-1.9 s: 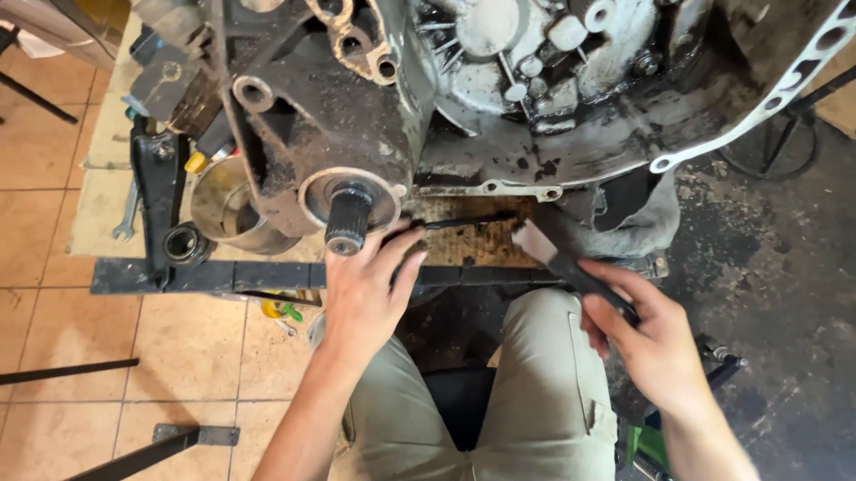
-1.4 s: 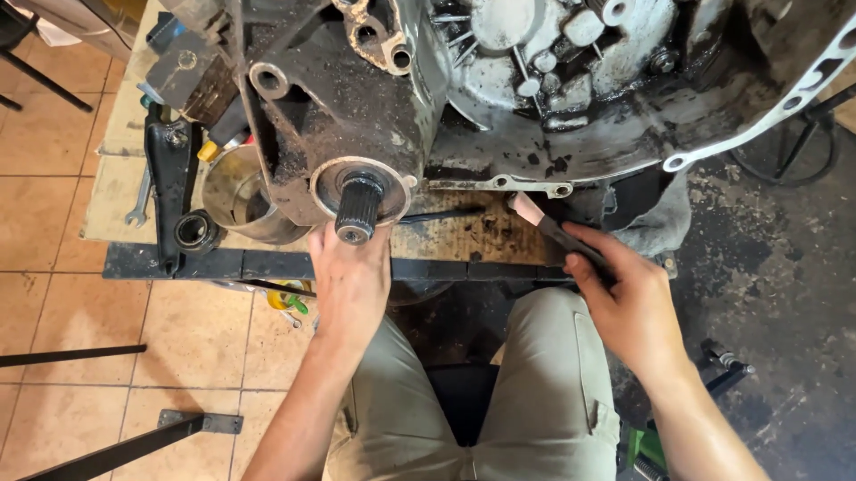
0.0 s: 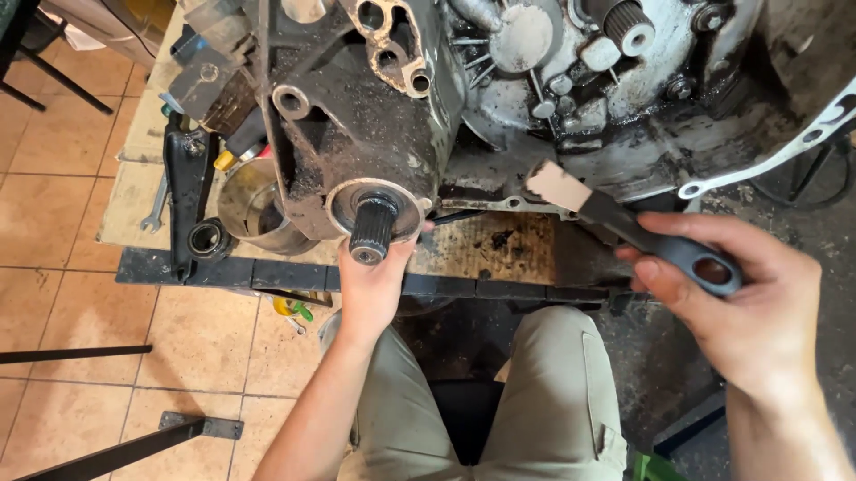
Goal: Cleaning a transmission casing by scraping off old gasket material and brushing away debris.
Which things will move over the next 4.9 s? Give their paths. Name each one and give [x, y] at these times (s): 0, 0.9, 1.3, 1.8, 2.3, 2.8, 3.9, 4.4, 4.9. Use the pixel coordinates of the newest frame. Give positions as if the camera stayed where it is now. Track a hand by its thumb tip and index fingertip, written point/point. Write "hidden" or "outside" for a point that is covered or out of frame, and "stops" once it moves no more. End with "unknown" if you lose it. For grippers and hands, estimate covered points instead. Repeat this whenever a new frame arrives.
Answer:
black-handled metal scraper: [629, 230] [596, 168] [564, 182] [570, 183] [550, 184] [551, 181] [544, 186] [555, 182] [539, 187]
left hand: [415, 228]/[424, 219] [398, 245]/[297, 198] [394, 243]/[292, 201] [388, 241]/[295, 200] [386, 240]/[294, 200] stops
right hand: [635, 272]/[652, 223] [629, 179]/[594, 156] [604, 196]/[568, 170] [610, 204]/[565, 175] [589, 200]/[540, 179] [591, 190]/[542, 171] [592, 198]/[539, 174] [591, 196]/[539, 173] [569, 202]/[524, 182]

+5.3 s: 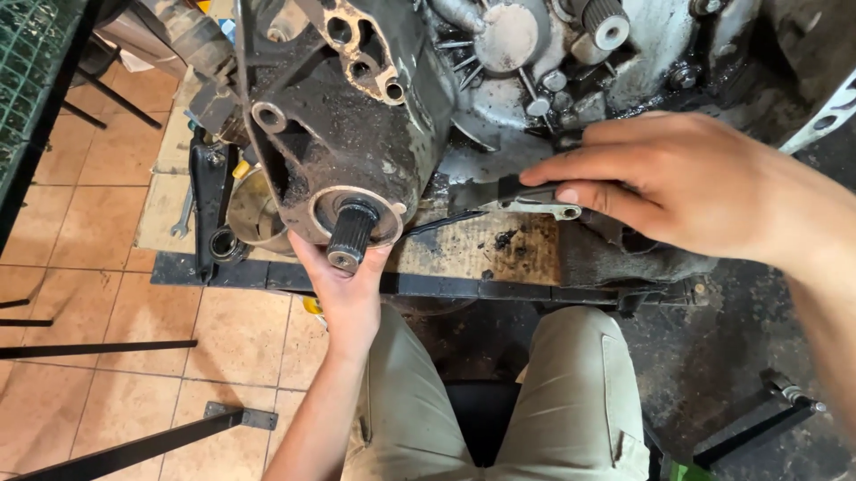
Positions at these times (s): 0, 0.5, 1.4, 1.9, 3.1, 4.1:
black-handled metal scraper: [532, 186] [541, 161] [543, 188] [555, 207] [580, 174] [604, 169]
right hand: [564, 203]/[518, 181] [571, 189]/[535, 161] [570, 202]/[548, 182] [579, 226]/[561, 197] [615, 207]/[591, 175] [627, 197]/[616, 168]

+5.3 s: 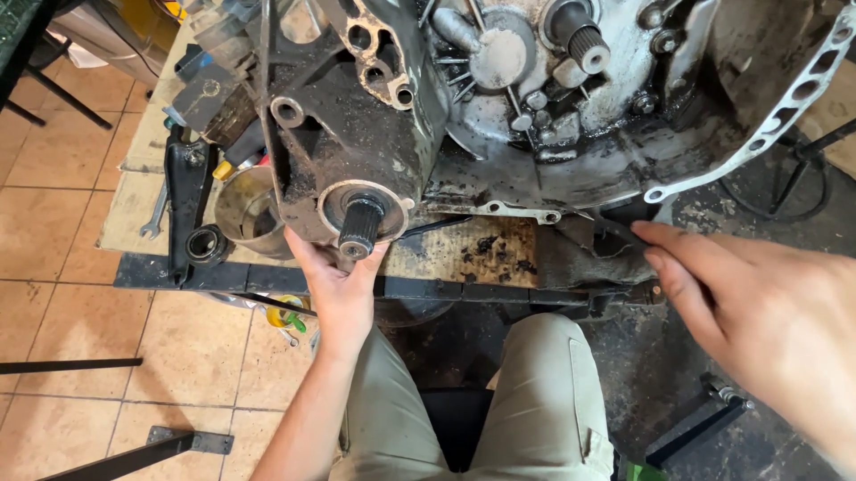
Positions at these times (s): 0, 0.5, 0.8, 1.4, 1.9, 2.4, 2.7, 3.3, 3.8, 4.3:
black-handled metal scraper: [629, 234] [623, 164] [629, 159] [609, 153] [627, 149] [602, 159] [601, 158] [636, 135] [632, 150] [640, 142]
right hand: [649, 270]/[632, 230] [648, 185]/[642, 153] [656, 178]/[644, 145] [654, 181]/[624, 142] [672, 175]/[638, 143] [649, 182]/[620, 151] [643, 184]/[617, 152] [660, 160]/[649, 133] [656, 162]/[654, 163] [660, 156]/[646, 146]

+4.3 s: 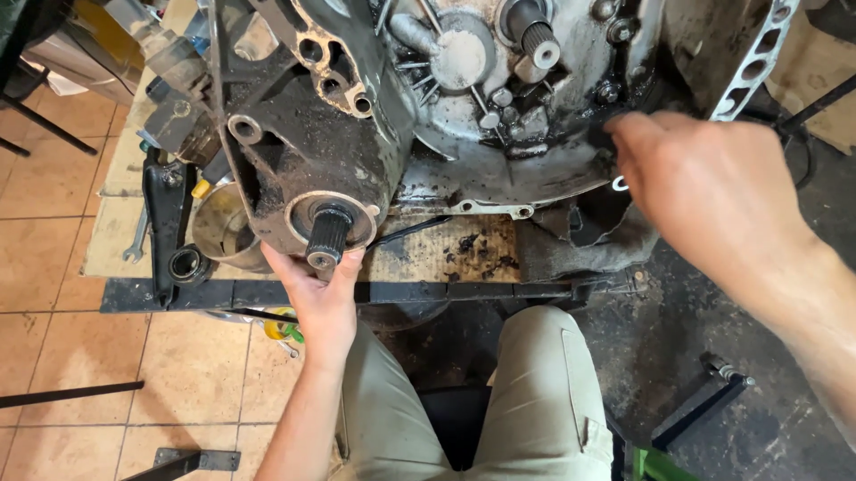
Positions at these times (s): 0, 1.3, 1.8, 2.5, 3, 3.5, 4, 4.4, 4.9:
black-handled metal scraper: [602, 131] [599, 145] [575, 153] [584, 139] [574, 149] [577, 148] [573, 154] [571, 133] [610, 192]
right hand: [621, 143]/[609, 134] [604, 165]/[610, 144] [570, 175]/[588, 156] [590, 165]/[597, 137] [577, 169]/[582, 147] [579, 170]/[586, 147] [574, 174]/[586, 155] [571, 151]/[581, 135] [624, 225]/[632, 186]

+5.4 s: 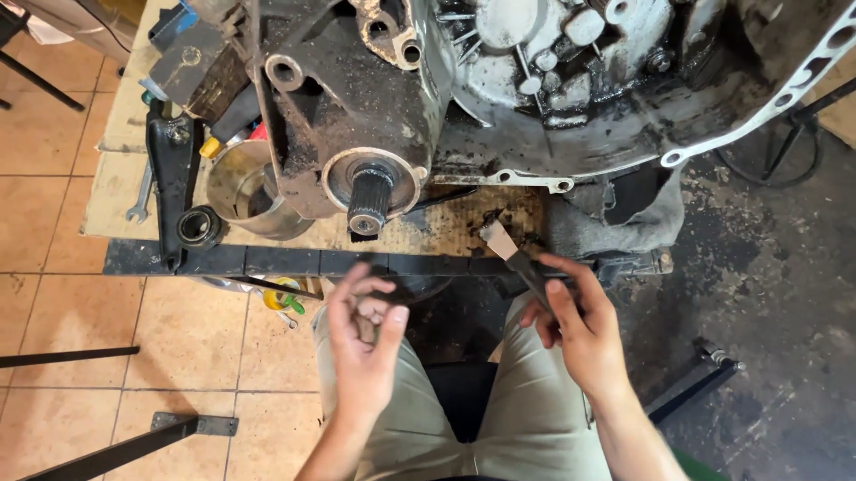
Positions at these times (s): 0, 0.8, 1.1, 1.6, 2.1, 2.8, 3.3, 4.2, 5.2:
black-handled metal scraper: [527, 271] [526, 292] [524, 285] [511, 289] [527, 292] [516, 314] [560, 281] [550, 282] [522, 268]
left hand: [399, 305]/[366, 266] [474, 257]/[458, 251] [463, 241]/[451, 237] [441, 243]/[426, 240] [435, 256]/[423, 248] [481, 276]/[458, 257] [466, 252]/[455, 245] [448, 278]/[438, 269] [444, 287]/[436, 279]
right hand: [557, 282]/[542, 262] [551, 300]/[527, 290] [545, 312]/[537, 281] [516, 328]/[510, 290] [544, 329]/[539, 297] [537, 332]/[521, 314] [563, 319]/[569, 275] [547, 322]/[557, 277] [531, 320]/[530, 277]

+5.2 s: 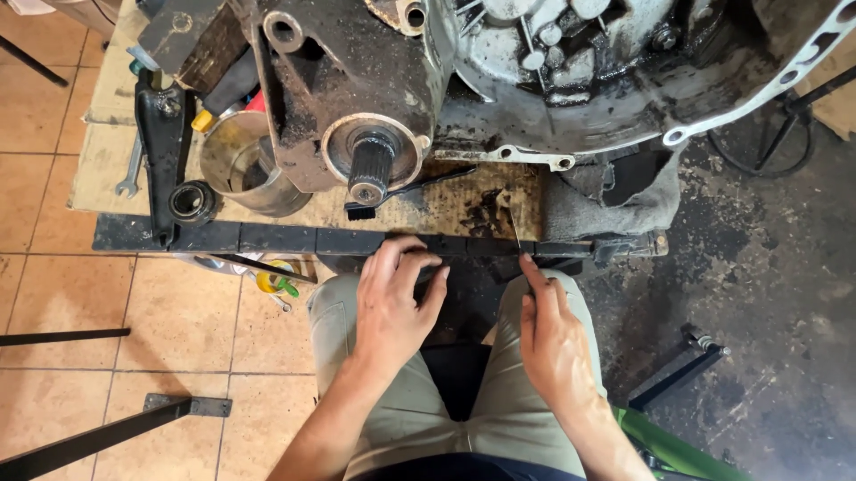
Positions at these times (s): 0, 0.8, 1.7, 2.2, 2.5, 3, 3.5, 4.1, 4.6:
black-handled metal scraper: [520, 251] [532, 278] [535, 193] [553, 203] stops
thin black cleaning brush: [408, 188] [408, 188] [414, 184] [490, 292] [697, 280] [646, 103] [599, 104] [603, 102] [632, 101]
left hand: [442, 269]/[435, 261] [432, 276]/[417, 258] [372, 194]/[375, 220] [461, 285]/[460, 273] [467, 290]/[447, 242] [402, 193]/[397, 197] [399, 193]/[394, 189] [402, 194]/[399, 184] [403, 192]/[397, 178]
right hand: [528, 303]/[527, 261] [541, 323]/[534, 279] [556, 237]/[541, 208] [517, 310]/[497, 285] [658, 285]/[652, 252] [718, 124]/[675, 94] [675, 138]/[621, 102] [686, 133]/[630, 103] [705, 140]/[656, 101]

